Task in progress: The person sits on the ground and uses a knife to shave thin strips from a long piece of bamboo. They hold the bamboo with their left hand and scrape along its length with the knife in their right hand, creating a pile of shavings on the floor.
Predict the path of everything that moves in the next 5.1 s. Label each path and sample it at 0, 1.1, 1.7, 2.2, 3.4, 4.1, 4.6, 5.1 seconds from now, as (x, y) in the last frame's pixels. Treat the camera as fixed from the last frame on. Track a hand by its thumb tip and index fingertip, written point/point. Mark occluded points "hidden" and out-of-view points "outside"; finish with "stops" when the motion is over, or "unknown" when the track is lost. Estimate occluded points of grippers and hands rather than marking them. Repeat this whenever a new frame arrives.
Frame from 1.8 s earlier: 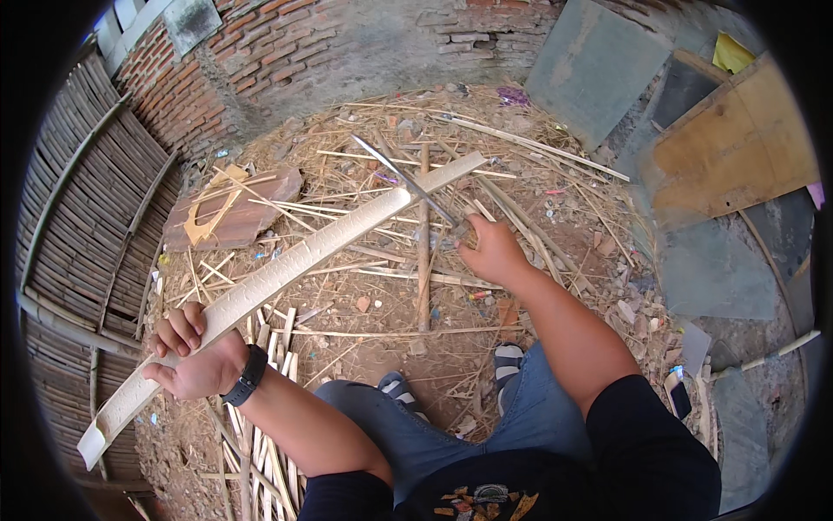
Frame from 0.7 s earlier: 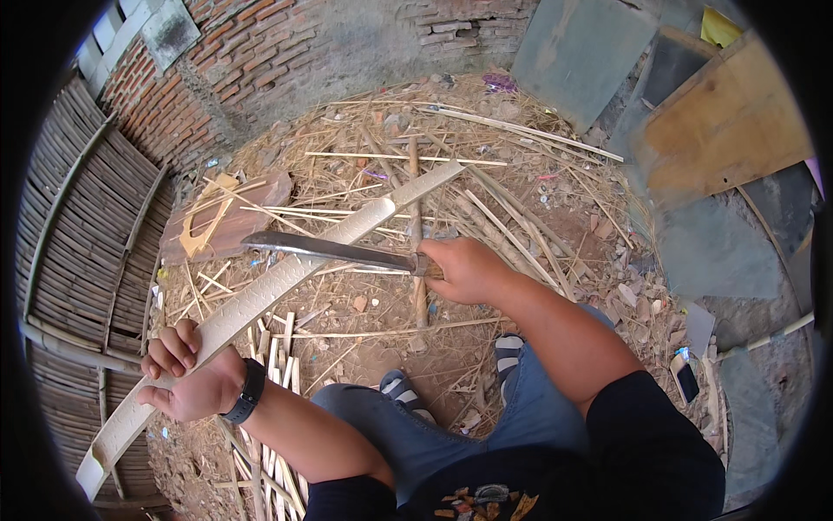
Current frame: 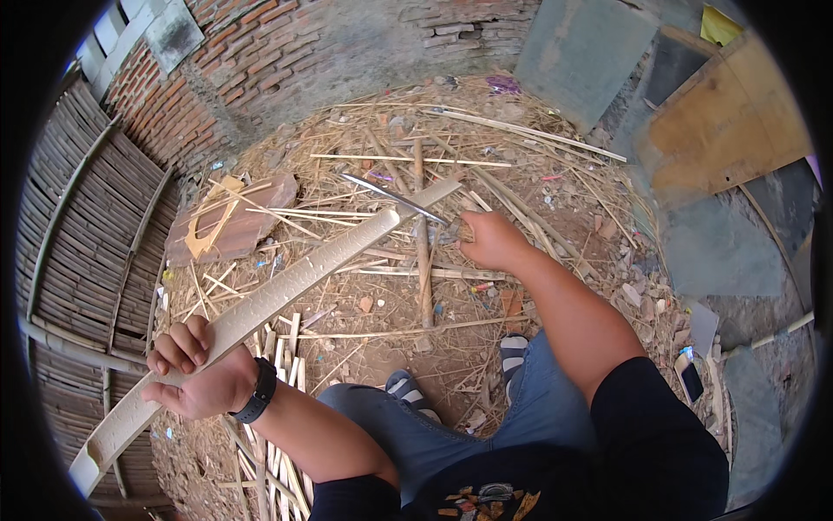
long steel knife: (406, 203) (372, 236) (371, 252) (380, 240) (376, 254) stops
left hand: (140, 391)/(166, 367) (145, 378)/(174, 354) (145, 373)/(175, 351) (148, 367)/(180, 346) (149, 357)/(181, 336) (153, 350)/(187, 329) unknown
right hand: (462, 249)/(465, 231) (449, 269)/(444, 249) (444, 279)/(442, 257) (444, 277)/(440, 250) (448, 281)/(442, 261) stops

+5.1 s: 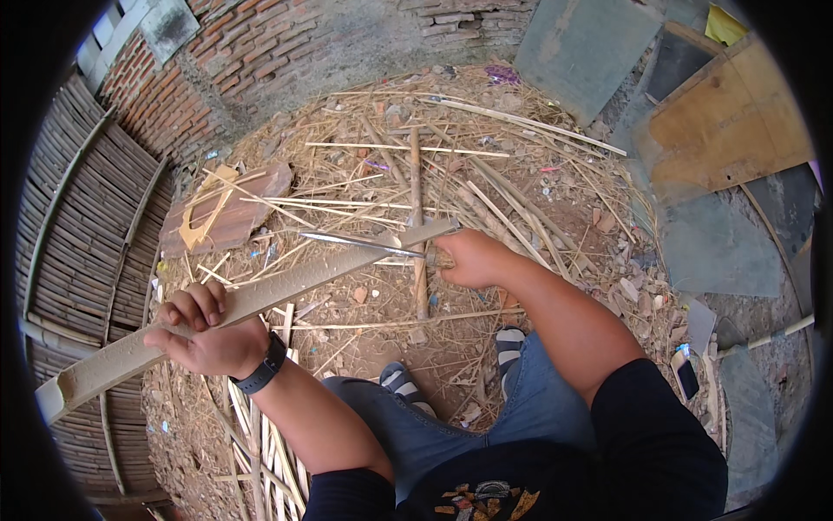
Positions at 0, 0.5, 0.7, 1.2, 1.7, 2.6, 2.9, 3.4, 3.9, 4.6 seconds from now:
long split bamboo slat: (281, 288) (282, 284) (281, 283) (278, 281) (277, 280) (260, 280) (260, 284) (269, 288) (275, 286) (278, 289)
long steel knife: (374, 246) (375, 244) (376, 245) (354, 254) (385, 210) (368, 213) (378, 209) (351, 249) (371, 237) (365, 250)
right hand: (444, 273)/(442, 251) (450, 272)/(445, 253) (449, 273)/(440, 250) (433, 285)/(430, 266) (440, 263)/(441, 242) (428, 266)/(430, 244) (433, 263)/(437, 242) (430, 282)/(427, 260) (436, 272)/(433, 250) (437, 280)/(432, 258)

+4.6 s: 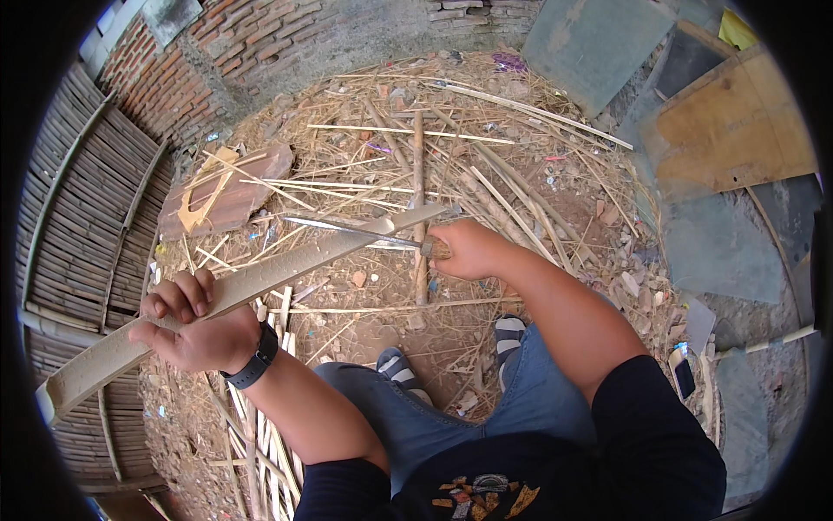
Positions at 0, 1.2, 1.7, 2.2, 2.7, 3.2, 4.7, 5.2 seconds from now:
long split bamboo slat: (273, 272) (278, 271) (280, 270) (281, 269) (282, 268) (270, 275) (242, 289) (241, 283)
long steel knife: (364, 233) (372, 237) (373, 241) (374, 241) (375, 237) (357, 228) (381, 226) (335, 211)
left hand: (130, 337)/(164, 312) (137, 318)/(174, 293) (141, 310)/(181, 287) (143, 307)/(184, 282) (144, 308)/(184, 283) (129, 336)/(164, 310) (135, 349)/(162, 316) (140, 304)/(178, 290)
right hand: (437, 266)/(433, 243) (442, 266)/(437, 242) (447, 266)/(440, 246) (442, 268)/(443, 247) (448, 263)/(444, 243) (430, 267)/(431, 248) (434, 262)/(440, 241) (408, 270)/(412, 237)

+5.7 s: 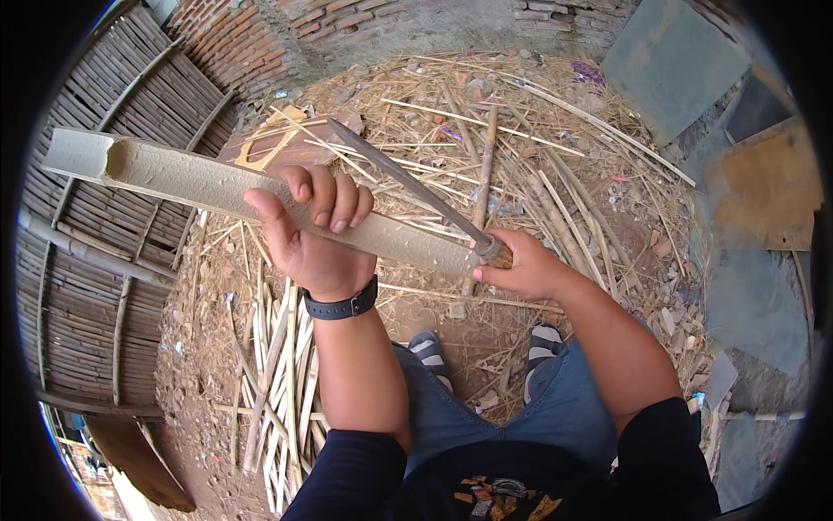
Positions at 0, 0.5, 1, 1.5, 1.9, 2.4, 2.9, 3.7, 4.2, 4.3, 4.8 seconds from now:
long split bamboo slat: (306, 212) (316, 195) (308, 236) (276, 245) (295, 245) (310, 245) (312, 250) (315, 246) (316, 245) (313, 248) (297, 234)
long steel knife: (419, 190) (468, 142) (473, 150) (424, 181) (437, 259) (446, 263) (440, 271) (401, 256) (399, 256) (380, 260) (424, 250)
left hand: (247, 194)/(302, 199) (100, 215)/(176, 111) (158, 255)/(227, 178) (159, 274)/(214, 210) (167, 252)/(218, 210) (161, 251)/(213, 209) (166, 248)/(213, 214) (168, 241)/(218, 204) (171, 238)/(219, 203) (169, 242)/(218, 207) (179, 232)/(229, 195)
right hand: (478, 271)/(478, 244) (486, 254)/(495, 242) (501, 239)/(509, 221) (450, 253)/(465, 240) (449, 312)/(453, 297) (456, 315)/(463, 300) (448, 324)/(456, 313) (424, 316)/(432, 301) (421, 316)/(429, 302) (419, 320)/(424, 303) (431, 311)/(441, 298)

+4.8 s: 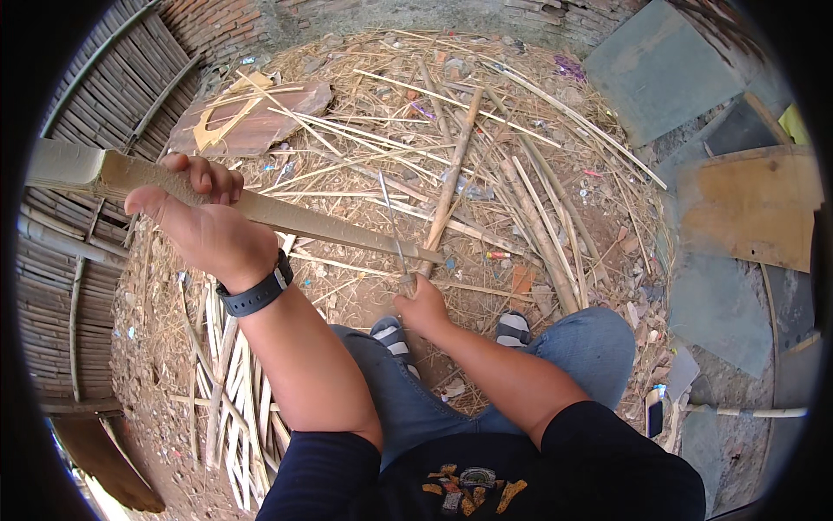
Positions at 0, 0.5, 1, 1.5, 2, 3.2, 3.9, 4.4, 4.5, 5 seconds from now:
long split bamboo slat: (267, 211) (258, 218) (255, 217) (256, 221) (258, 222) (260, 226) (274, 228) (291, 225) (293, 225) (287, 223)
long steel knife: (394, 232) (373, 230) (387, 239) (398, 249) (401, 251) (375, 242) (371, 247) (389, 249) (418, 252) (415, 253)
left hand: (122, 210)/(185, 160) (120, 216)/(176, 170) (121, 215)/(175, 173) (119, 219)/(173, 176) (118, 219)/(173, 176) (112, 224)/(162, 185) (121, 210)/(170, 174) (115, 212)/(169, 171) (117, 215)/(170, 172) (115, 211)/(177, 166)
right hand: (400, 298)/(410, 284) (390, 303)/(400, 286) (393, 304)/(403, 286) (405, 307)/(415, 290) (406, 307)/(418, 292) (393, 307)/(402, 291) (398, 308)/(408, 289) (405, 308)/(414, 293) (414, 307)/(422, 293) (414, 305)/(424, 294)

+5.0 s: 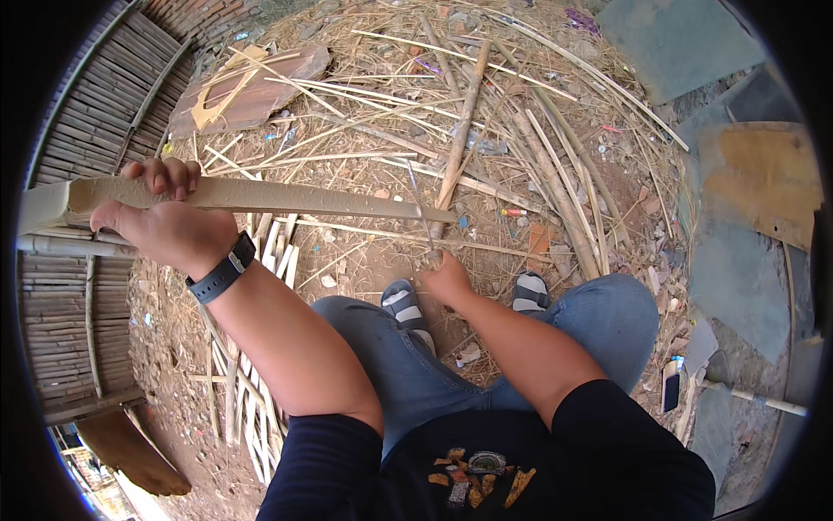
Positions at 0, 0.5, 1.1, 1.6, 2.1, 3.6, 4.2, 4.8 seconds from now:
long steel knife: (422, 214) (420, 210) (413, 205) (399, 206) (385, 198) (399, 203) stops
right hand: (423, 268)/(433, 256) (421, 268)/(432, 249) (417, 266)/(428, 253) (413, 267)/(422, 249) stops

